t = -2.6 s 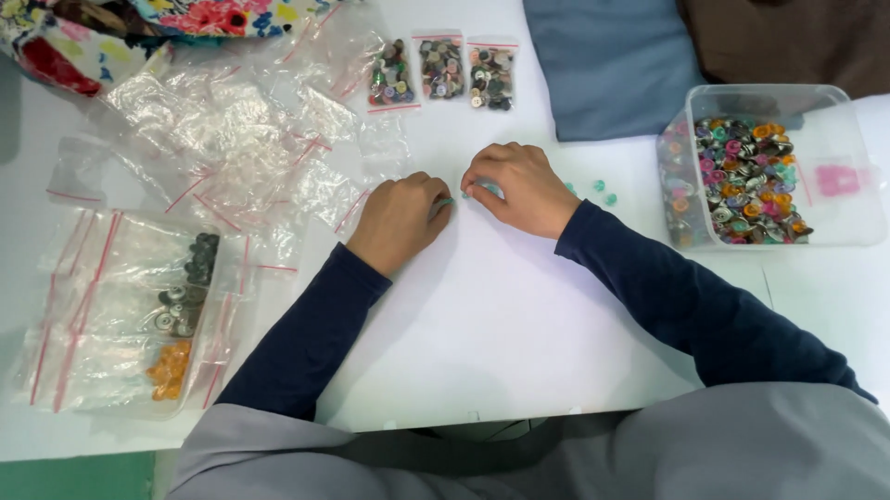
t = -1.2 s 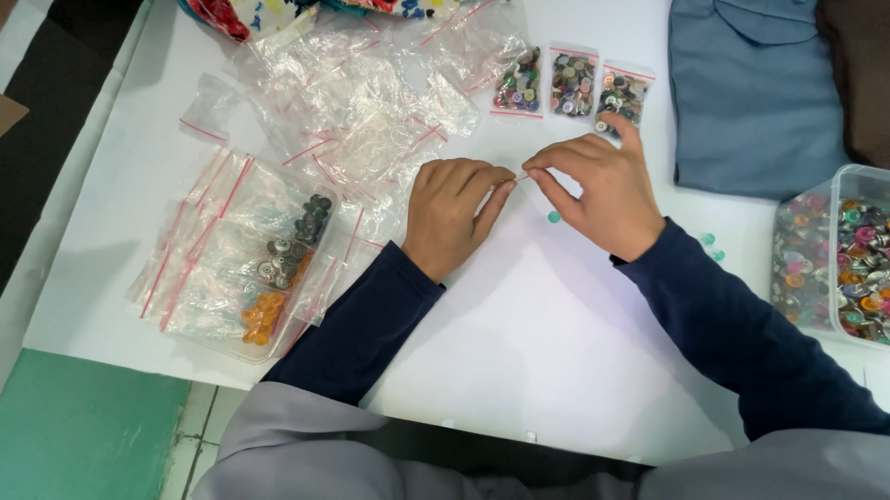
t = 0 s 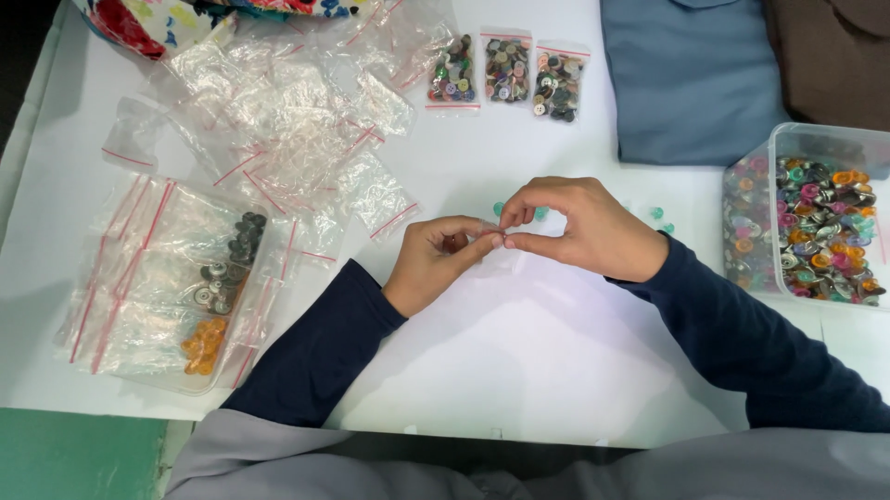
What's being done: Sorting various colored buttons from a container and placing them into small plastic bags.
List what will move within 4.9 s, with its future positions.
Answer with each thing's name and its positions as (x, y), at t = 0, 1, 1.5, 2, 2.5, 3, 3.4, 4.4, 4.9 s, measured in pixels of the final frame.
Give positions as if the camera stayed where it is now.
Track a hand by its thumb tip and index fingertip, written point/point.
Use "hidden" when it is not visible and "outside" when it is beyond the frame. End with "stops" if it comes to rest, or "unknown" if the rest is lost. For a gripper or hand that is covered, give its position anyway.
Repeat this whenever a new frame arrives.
small clear zip bag with red seal: (502, 256) (465, 256) (449, 241) (462, 246) (487, 218) (505, 214) (480, 270) (464, 235) (474, 247)
teal button: (499, 208) (499, 208) (499, 208) (499, 208) (499, 208) (499, 208) (501, 208) (505, 207) (513, 176)
left hand: (495, 242)/(494, 237) (451, 192)/(504, 214) (449, 179)/(481, 200) (465, 213)/(502, 213) (486, 239)/(493, 231) (485, 237)/(497, 209) (471, 206)/(513, 227) (443, 174)/(493, 198) (467, 193)/(504, 216)
right hand: (511, 240)/(506, 225) (492, 227)/(445, 190) (453, 228)/(438, 176) (487, 208)/(454, 174) (517, 179)/(487, 145) (531, 163)/(515, 133) (493, 223)/(468, 198) (507, 217)/(495, 196) (516, 186)/(508, 164)

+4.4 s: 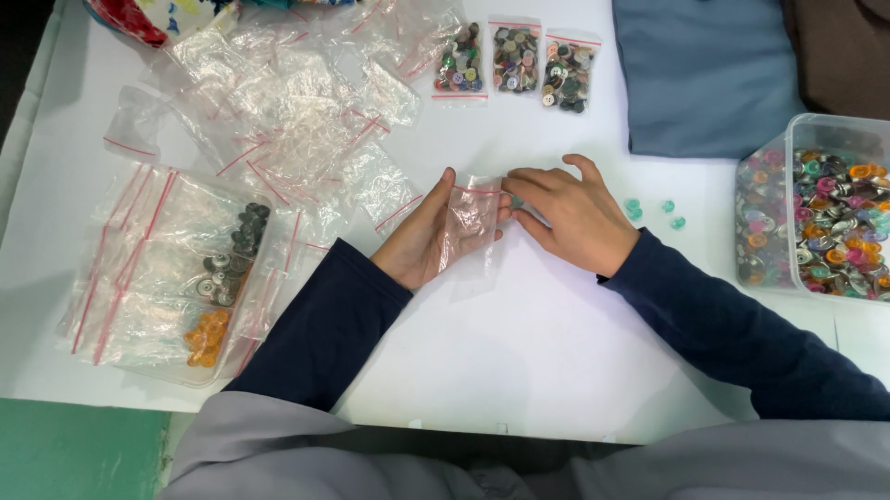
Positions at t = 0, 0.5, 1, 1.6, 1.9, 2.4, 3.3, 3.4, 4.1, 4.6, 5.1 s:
small clear zip bag with red seal: (473, 229) (484, 242) (477, 200) (517, 197) (539, 228) (512, 204) (546, 240) (544, 238) (541, 239) (532, 234) (529, 227)
teal button: (515, 201) (525, 169) (483, 238) (512, 238) (522, 261) hidden hidden hidden hidden hidden hidden
teal button: (530, 198) (530, 198) (530, 198) (631, 146) (551, 225) hidden hidden hidden hidden hidden hidden
teal button: (631, 204) (631, 204) (631, 204) (631, 204) (631, 204) (631, 204) (631, 204) (631, 204) (605, 173) hidden hidden
left hand: (453, 166)/(502, 192) (477, 186)/(514, 210) (454, 147)/(501, 159) (499, 142)/(544, 161) (534, 180)/(566, 208) (493, 144)/(549, 166) (542, 195)/(575, 219) (537, 189)/(575, 214) (539, 181)/(578, 217) (530, 175)/(572, 205) (518, 164)/(567, 195)
right hand: (516, 211)/(504, 189) (528, 179)/(520, 156) (563, 185)/(547, 168) (586, 165)/(579, 143) (576, 190)/(555, 178) (593, 221)/(583, 201) (577, 194)/(558, 171) (588, 173)/(567, 154) (601, 179)/(599, 167) (642, 190)/(640, 167) (632, 222)/(623, 220)

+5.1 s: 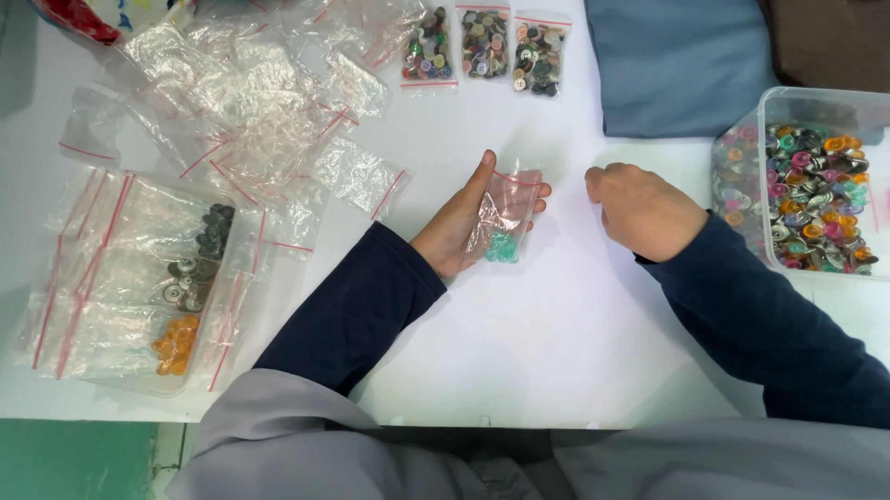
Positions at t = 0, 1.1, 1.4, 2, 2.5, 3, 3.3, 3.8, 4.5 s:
small clear zip bag with red seal: (506, 215) (513, 229) (505, 206) (545, 154) (544, 160) (543, 176) (550, 169) stops
left hand: (490, 150)/(544, 181) (512, 172)/(546, 204) (494, 148)/(537, 170) (476, 142)/(514, 147) (524, 214)/(524, 178) (524, 223)/(519, 187) (519, 216)/(517, 182) (532, 215)/(527, 186) (532, 213)/(528, 179)
right hand: (612, 206)/(604, 203) (537, 189)/(526, 176) (558, 162)/(566, 132) (535, 194)/(529, 179) (536, 199)/(531, 187) (533, 210)/(526, 197) (535, 206)/(529, 198) (541, 205)/(535, 196) (541, 200)/(535, 185)

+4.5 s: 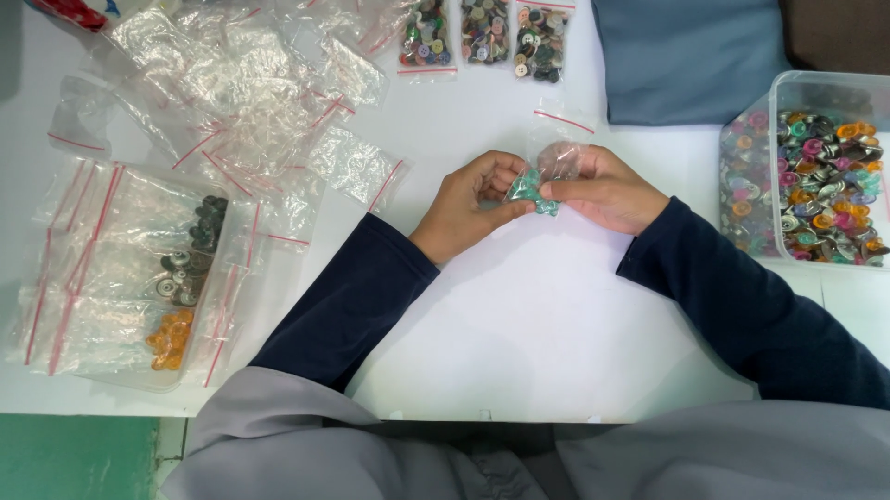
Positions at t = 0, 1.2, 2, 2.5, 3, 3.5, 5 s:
small clear zip bag with red seal: (549, 157) (546, 160) (550, 159) (553, 150) (561, 149) (550, 139) (543, 140)
left hand: (531, 204)/(527, 170) (519, 214)/(522, 180) (525, 208)/(525, 181) (524, 203)/(521, 174) (523, 193)/(525, 169) (523, 192)/(519, 157) (515, 183)/(511, 185)

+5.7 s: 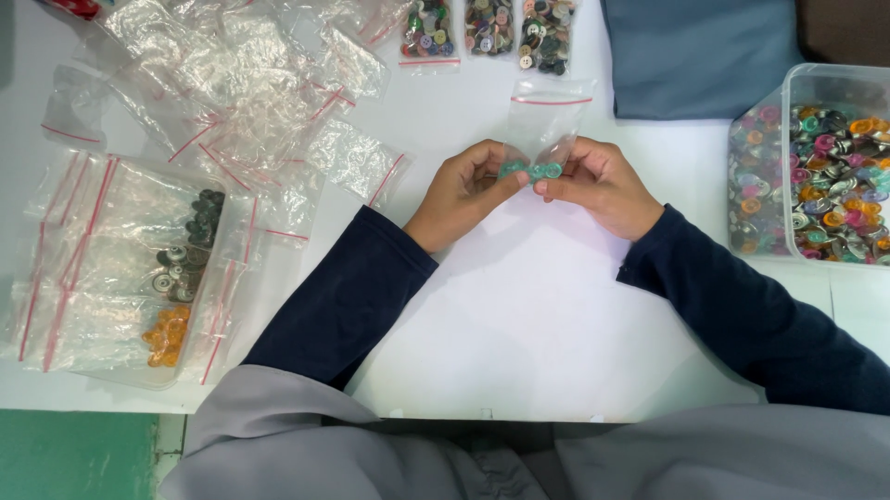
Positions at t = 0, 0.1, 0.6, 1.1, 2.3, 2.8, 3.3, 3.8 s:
small clear zip bag with red seal: (542, 133) (533, 130) (550, 142) (544, 149) (539, 152) (533, 149) (548, 151) (564, 150)
left hand: (527, 176)/(521, 173) (526, 174)/(516, 174) (529, 185)/(525, 167) (520, 177)/(517, 179) (523, 202)/(510, 200) (523, 198)/(506, 197) (528, 201)/(512, 196) (529, 189)/(519, 183)
right hand: (538, 189)/(542, 175) (538, 190)/(540, 173) (543, 171)/(542, 164) (538, 177)/(541, 173) (538, 179)/(536, 175) (537, 178)/(533, 173) (529, 183)/(527, 177) (543, 171)/(537, 172)

